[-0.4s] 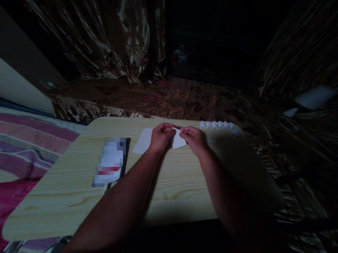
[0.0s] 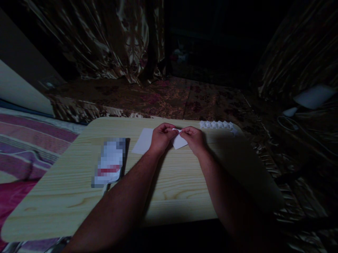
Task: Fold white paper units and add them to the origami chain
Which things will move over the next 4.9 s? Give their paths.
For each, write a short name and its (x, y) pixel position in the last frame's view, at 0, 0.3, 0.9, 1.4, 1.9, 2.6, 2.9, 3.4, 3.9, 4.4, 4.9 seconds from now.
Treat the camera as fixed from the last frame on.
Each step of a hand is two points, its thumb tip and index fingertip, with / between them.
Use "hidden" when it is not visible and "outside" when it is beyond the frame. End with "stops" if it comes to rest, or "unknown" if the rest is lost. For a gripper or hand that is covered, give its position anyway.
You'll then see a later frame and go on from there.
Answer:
left hand: (178, 132)/(175, 128) (178, 132)/(175, 129) (177, 133)/(175, 130) (178, 132)/(176, 130) (179, 133)/(177, 131) (178, 131)/(176, 131) (176, 130)/(175, 132) (179, 131)/(176, 135) stops

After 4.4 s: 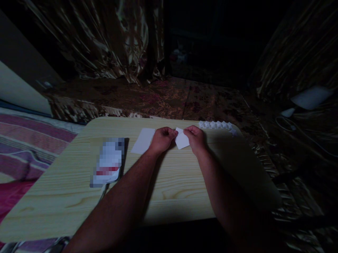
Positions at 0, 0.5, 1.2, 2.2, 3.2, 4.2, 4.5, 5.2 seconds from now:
white folded paper piece: (182, 139) (181, 138) (176, 136) (178, 143) (177, 141) (176, 140) stops
left hand: (178, 132)/(175, 136) (177, 130)/(174, 136) (175, 131)/(173, 132) (179, 134)/(177, 135) (176, 133)/(175, 136) (172, 132)/(173, 135) (171, 132)/(173, 134) (170, 134)/(172, 135)
right hand: (184, 131)/(185, 132) (185, 130)/(185, 131) (181, 132)/(182, 132) (180, 133)/(180, 134) (180, 135)/(180, 135) (178, 136)/(179, 136) stops

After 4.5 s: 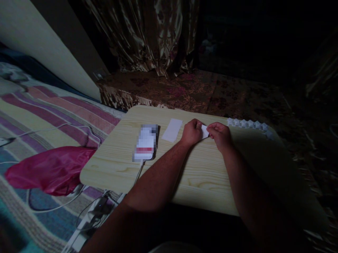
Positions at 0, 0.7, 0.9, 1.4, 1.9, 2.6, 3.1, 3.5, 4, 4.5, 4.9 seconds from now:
white folded paper piece: (204, 131) (203, 133) (202, 132) (202, 131) (202, 117) (208, 125) (209, 123) (209, 125) (208, 129) stops
left hand: (201, 123)/(202, 126) (200, 125)/(201, 127) (199, 125)/(200, 126) (200, 123)/(200, 125) (203, 122)/(196, 115) (203, 123)/(203, 120) (204, 121)/(203, 119) (205, 123)/(205, 120) (203, 122)/(202, 120) (204, 122)/(202, 121) (210, 124)/(205, 114)
right hand: (208, 128)/(209, 128) (206, 128)/(206, 128) (205, 127)/(206, 128) (204, 127)/(206, 128) (210, 121)/(212, 121) (209, 126)/(208, 125) (208, 129)/(206, 125) (210, 127)/(206, 122) (211, 128)/(205, 123) (212, 126)/(208, 120) (210, 126)/(209, 126)

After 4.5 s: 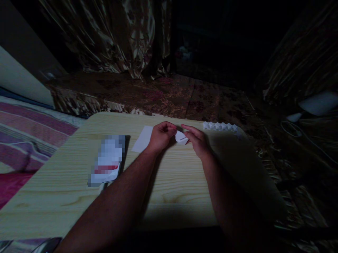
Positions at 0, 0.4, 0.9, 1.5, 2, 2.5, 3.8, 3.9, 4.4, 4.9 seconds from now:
white folded paper piece: (181, 138) (182, 136) (183, 131) (183, 136) (183, 138) (183, 139) (183, 134) stops
left hand: (177, 130)/(176, 129) (183, 132)/(178, 122) (182, 134)/(181, 128) (183, 136)/(183, 132) (184, 136)/(183, 132) (184, 135)/(183, 133) (181, 132)/(180, 130) stops
right hand: (185, 134)/(181, 127) (184, 133)/(184, 133) stops

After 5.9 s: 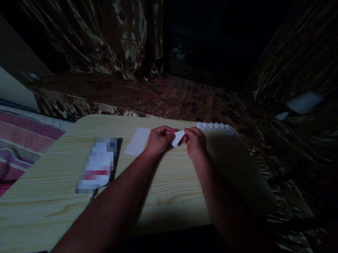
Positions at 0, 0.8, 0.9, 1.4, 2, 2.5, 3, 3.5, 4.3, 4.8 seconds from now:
white folded paper piece: (178, 137) (172, 133) (175, 134) (174, 132) (173, 131) (173, 130) (164, 126) (171, 129) (167, 136) (167, 135)
left hand: (176, 134)/(175, 132) (170, 131)/(168, 128) (171, 132)/(171, 129) (171, 132)/(170, 129) (169, 130)/(168, 128) (169, 130)/(168, 127) (161, 126)/(159, 124) (168, 129)/(166, 126) (172, 134)/(169, 135) (158, 125)/(158, 125)
right hand: (186, 129)/(189, 133) (183, 130)/(182, 133) (177, 132)/(177, 136) (173, 134)/(175, 140) (171, 136)/(173, 140) (170, 137)/(173, 143) (172, 138)/(170, 139) (172, 137)/(174, 140) stops

